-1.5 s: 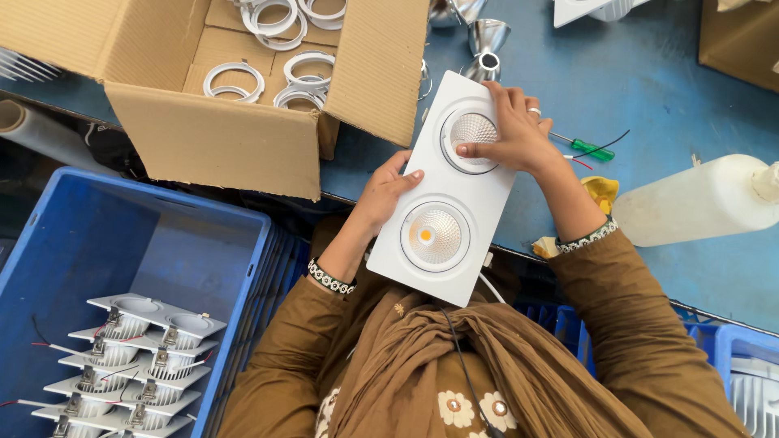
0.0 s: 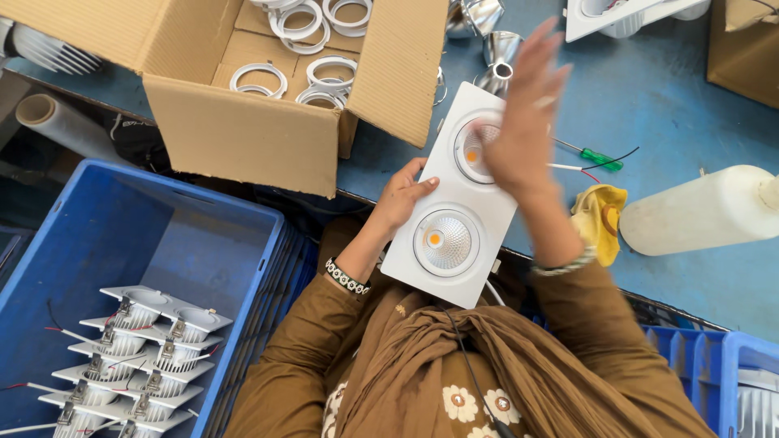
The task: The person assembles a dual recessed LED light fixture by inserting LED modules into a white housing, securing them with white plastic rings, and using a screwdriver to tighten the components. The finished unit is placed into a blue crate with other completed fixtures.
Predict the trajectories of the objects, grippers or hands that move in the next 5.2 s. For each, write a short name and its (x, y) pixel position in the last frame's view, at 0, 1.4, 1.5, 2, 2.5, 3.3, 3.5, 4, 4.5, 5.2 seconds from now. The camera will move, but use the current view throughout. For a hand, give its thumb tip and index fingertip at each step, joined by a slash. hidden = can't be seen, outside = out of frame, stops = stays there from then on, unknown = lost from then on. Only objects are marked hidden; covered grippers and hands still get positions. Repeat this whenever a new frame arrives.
white dual LED light fixture: (463, 195) (446, 179) (442, 176) (443, 172) (438, 166) (436, 166) (437, 168) (440, 164) (437, 168) (441, 173)
green-handled screwdriver: (584, 153) (584, 153) (584, 153) (584, 153) (584, 153) (584, 153) (584, 153) (584, 153) (584, 153) (512, 239)
left hand: (436, 179)/(441, 169) (447, 121)/(442, 121) (446, 123)/(439, 120) (453, 123)/(436, 113) (469, 138)/(454, 94) (487, 109)/(455, 102) (475, 103)/(456, 104) (469, 106)/(456, 108) stops
right hand: (466, 123)/(514, 55) (515, 150)/(520, 122) (523, 157)/(524, 132) (484, 199)/(506, 137) (472, 217)/(497, 156) (486, 187)/(485, 155) (482, 191)/(473, 150) (481, 189)/(478, 144) (574, 154)/(584, 133) (524, 263)/(520, 244)

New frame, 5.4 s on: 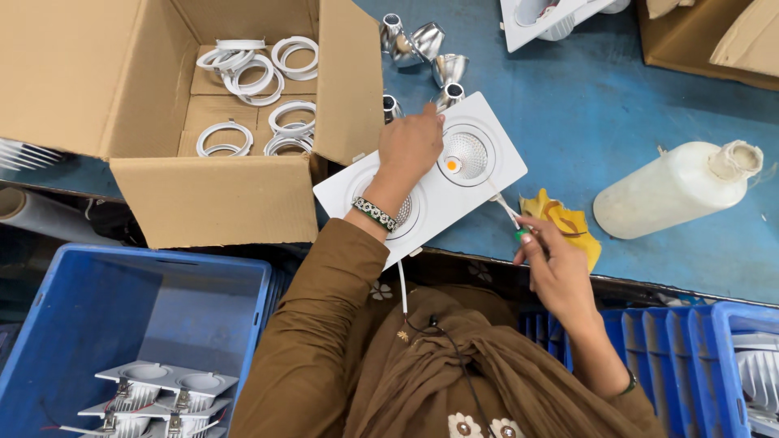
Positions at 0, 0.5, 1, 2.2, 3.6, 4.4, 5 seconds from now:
white dual LED light fixture: (424, 180) (424, 182) (447, 170) (456, 194) (461, 200) (463, 194) (466, 200)
green-handled screwdriver: (516, 224) (562, 151) (560, 140) stops
white plastic ring: (465, 155) (465, 156) (505, 138) (466, 142) stops
left hand: (441, 118)/(430, 122) (440, 123)/(430, 126) (431, 130)/(415, 138) (438, 172)/(434, 167) (436, 179)/(432, 173) (438, 172)/(434, 170) (439, 180)/(433, 175)
right hand: (528, 238)/(520, 221) (561, 151)/(568, 138) (434, 124)/(448, 77) (449, 92)/(454, 66) (450, 116)/(491, 56) (446, 135)/(466, 101) (466, 148)/(461, 129)

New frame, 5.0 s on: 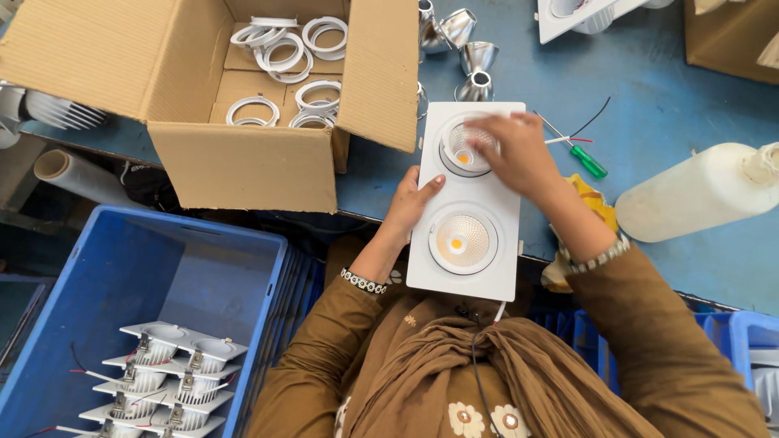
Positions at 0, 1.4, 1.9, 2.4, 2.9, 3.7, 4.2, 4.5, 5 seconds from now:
white dual LED light fixture: (467, 198) (482, 198) (463, 199) (471, 198) (467, 198) (450, 200) (449, 217) (440, 193) (440, 169)
white plastic ring: (471, 146) (464, 151) (461, 149) (463, 149) (465, 148) (471, 154) (465, 177) (476, 159) (469, 131)
left hand: (443, 176)/(438, 171) (461, 179)/(451, 175) (440, 181)/(435, 177) (448, 180)/(442, 178) (441, 185)/(437, 183) (436, 179)/(432, 173) (431, 196)/(422, 188) (446, 149)/(436, 148) (437, 129)/(421, 135)
right hand: (470, 147)/(467, 128) (431, 140)/(461, 78) (479, 83)/(471, 81) (412, 148)/(451, 80) (628, 102)/(620, 93) (483, 199)/(490, 174) (481, 202)/(484, 193) (488, 204)/(492, 180) (559, 163)/(573, 145)

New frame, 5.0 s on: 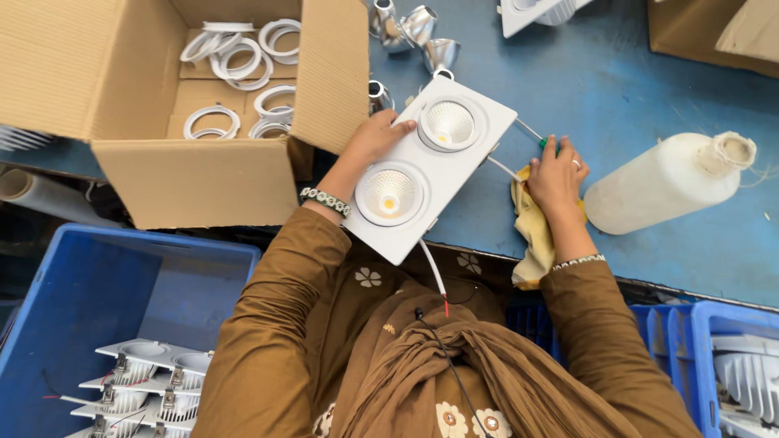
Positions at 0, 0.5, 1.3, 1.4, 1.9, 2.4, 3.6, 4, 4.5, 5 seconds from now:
white dual LED light fixture: (420, 163) (448, 190) (458, 217) (459, 218) (455, 219) stops
green-handled screwdriver: (542, 140) (583, 171) (526, 232) (530, 231) (520, 227) (519, 229) (523, 213) (531, 213) (529, 208) (592, 179)
white plastic ring: (448, 123) (456, 138) (461, 165) stops
left hand: (415, 122)/(400, 129) (419, 157)/(409, 144) (437, 192)/(417, 173) (438, 197)/(418, 177) stops
right hand: (540, 152)/(553, 133) (591, 187)/(588, 171) (543, 248)/(536, 232) (548, 246)/(537, 231) (527, 247)/(526, 235) (527, 247)/(523, 238) (536, 234)/(529, 226) (538, 227)/(535, 217) (534, 218)/(530, 206) (599, 200)/(598, 183)

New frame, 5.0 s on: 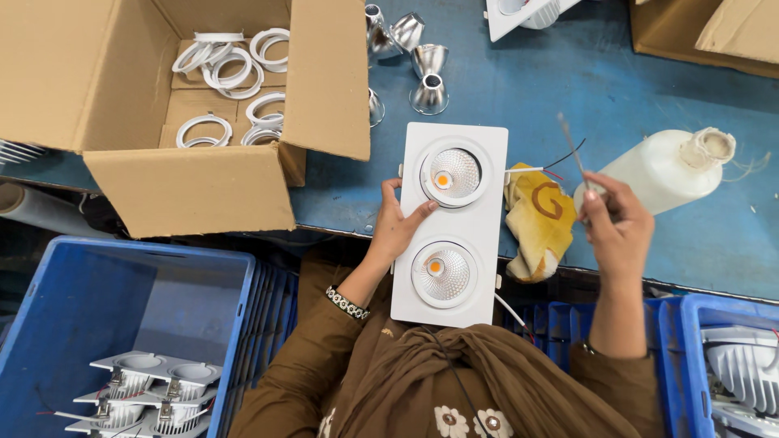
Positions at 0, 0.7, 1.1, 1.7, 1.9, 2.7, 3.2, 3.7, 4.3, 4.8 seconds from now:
white dual LED light fixture: (449, 224) (453, 227) (455, 225) (451, 212) (450, 214) (450, 211) stops
green-handled screwdriver: (582, 174) (502, 101) stops
white plastic ring: (454, 172) (463, 184) (461, 181) (453, 158) (449, 159) (449, 152) (452, 151) (448, 145) (530, 85) (529, 140)
left hand: (434, 203)/(409, 185) (439, 210)/(415, 190) (439, 210)/(413, 189) (429, 185)/(410, 172) (429, 183)/(409, 173) (426, 176)/(408, 166) stops
right hand: (591, 194)/(588, 177) (431, 225)/(461, 140) (441, 225)/(449, 149) (430, 202)/(441, 124) (431, 203)/(432, 129) (425, 181)/(435, 116) (431, 175)/(436, 118) (428, 154)/(424, 113) (583, 50)/(517, 50) (512, 110)/(535, 91)

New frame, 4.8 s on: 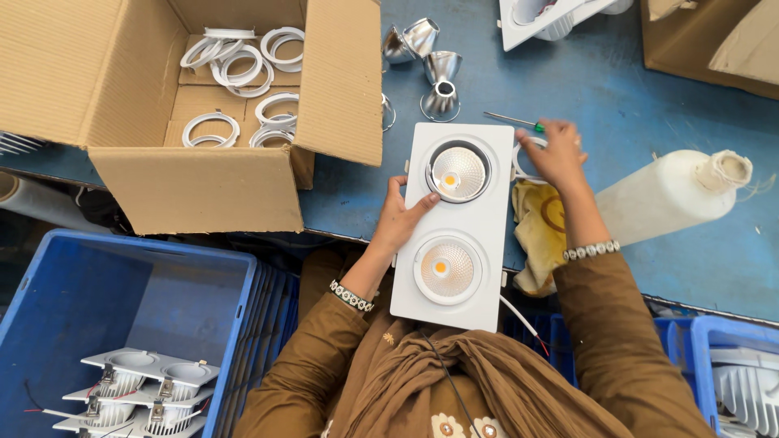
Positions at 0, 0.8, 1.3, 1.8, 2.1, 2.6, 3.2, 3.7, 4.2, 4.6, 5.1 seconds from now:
white plastic ring: (533, 159) (528, 164) (528, 164) (528, 164) (529, 160) (531, 156) (559, 79) (449, 165) (442, 167) stops
right hand: (518, 130)/(540, 113) (459, 198)/(446, 177) (452, 198)/(446, 178) (574, 156)/(572, 148) (526, 176)/(547, 139) (517, 182)/(546, 131) (573, 136)/(590, 40) (471, 201)/(444, 140) (475, 198)/(462, 112) (458, 204)/(439, 134) (456, 201)/(440, 133)

